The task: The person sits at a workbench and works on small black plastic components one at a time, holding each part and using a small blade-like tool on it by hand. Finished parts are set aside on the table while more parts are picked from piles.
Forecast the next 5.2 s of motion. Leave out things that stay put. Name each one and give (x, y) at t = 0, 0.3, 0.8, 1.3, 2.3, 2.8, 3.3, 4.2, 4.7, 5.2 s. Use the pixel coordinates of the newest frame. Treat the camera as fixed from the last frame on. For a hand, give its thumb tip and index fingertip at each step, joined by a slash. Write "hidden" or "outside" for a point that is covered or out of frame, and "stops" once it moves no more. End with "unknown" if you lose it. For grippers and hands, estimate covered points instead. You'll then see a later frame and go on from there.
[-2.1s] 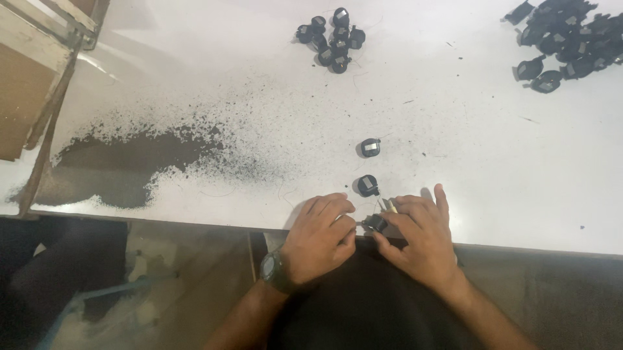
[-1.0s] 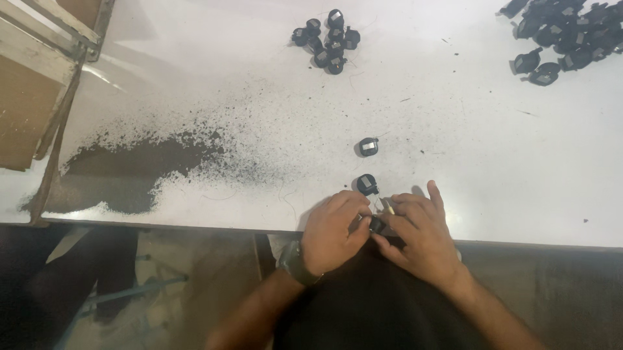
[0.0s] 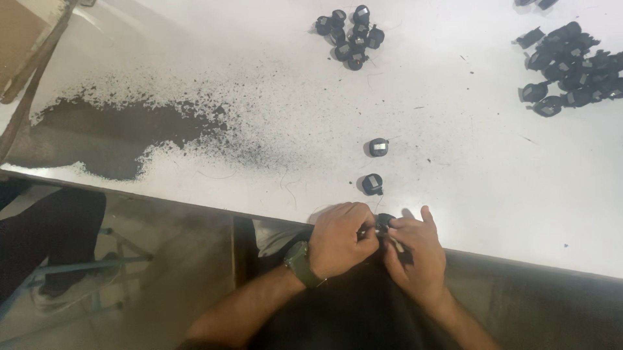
small yellow-handled snips: (395, 243) (396, 243) (425, 187) (390, 196) (386, 237) stops
small black plastic bobbin: (385, 223) (384, 222) (483, 114) (520, 81) stops
small black plastic bobbin: (372, 184) (372, 184) (373, 184) (374, 211) stops
left hand: (371, 229)/(365, 225) (371, 230)/(367, 225) (386, 190)/(373, 174) (361, 207)/(367, 179) (362, 227)/(365, 218) (367, 231)/(369, 222) (363, 226)/(362, 219) stops
right hand: (388, 241)/(395, 229) (389, 241)/(391, 231) (426, 201)/(424, 188) (377, 225)/(386, 203) (381, 239)/(388, 227) (377, 237)/(382, 227) (379, 235)/(383, 227) (381, 235)/(384, 227) (381, 232)/(384, 227) (381, 230)/(383, 225)

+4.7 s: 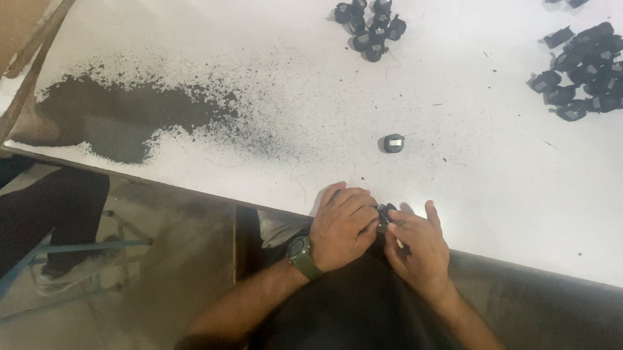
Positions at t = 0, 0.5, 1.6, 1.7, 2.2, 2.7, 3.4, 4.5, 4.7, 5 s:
small yellow-handled snips: (398, 240) (398, 238) (401, 202) (403, 202) (403, 204) (402, 202) (404, 241) (448, 189) (448, 184) (419, 184)
small black plastic bobbin: (386, 213) (385, 212) (389, 218) (388, 217) (387, 219) (386, 215) (394, 217) (555, 97) stops
small black plastic bobbin: (393, 144) (393, 144) (393, 144) (393, 144) (393, 144) (393, 144) (393, 144) (393, 144) (394, 147) (378, 203)
left hand: (373, 223)/(374, 216) (372, 223)/(372, 216) (383, 216)/(382, 209) (379, 220)/(380, 212) (382, 222)/(382, 215) (373, 219)/(369, 213) (384, 223)/(377, 218) (392, 168)/(371, 138) (398, 156)/(387, 141) (363, 202)/(384, 189)
right hand: (390, 231)/(394, 227) (391, 228)/(394, 224) (387, 231)/(395, 208) (387, 231)/(396, 209) (386, 232)/(393, 211) (388, 229)/(397, 208) (397, 236)/(404, 226) (456, 199)/(460, 186) (454, 203)/(445, 192) (403, 220)/(410, 190)

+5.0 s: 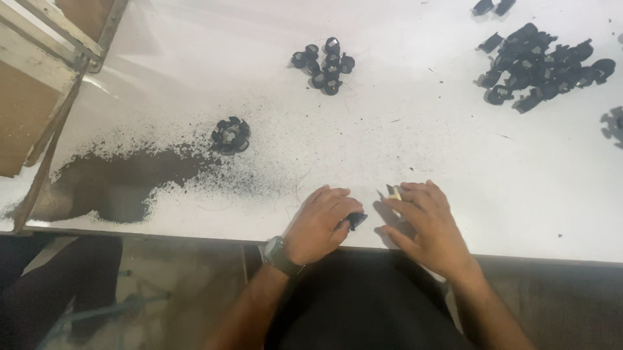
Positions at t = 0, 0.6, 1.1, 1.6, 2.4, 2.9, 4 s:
small yellow-handled snips: (393, 194) (386, 209) (399, 220) (389, 247) (387, 247) (389, 249) (386, 215)
small black plastic bobbin: (355, 220) (374, 224) (371, 225) (372, 226) (372, 225) (371, 224) (371, 229)
left hand: (346, 221)/(361, 205) (360, 237)/(366, 224) (362, 236)/(359, 232) (364, 236)/(362, 229) (364, 234)/(361, 230) (362, 233)/(363, 227) (363, 223)/(360, 222)
right hand: (386, 231)/(386, 202) (375, 237)/(386, 216) (387, 240)/(391, 226) (383, 247)/(385, 234) (382, 244)/(384, 236) (383, 242)/(381, 236) (377, 243)/(379, 222)

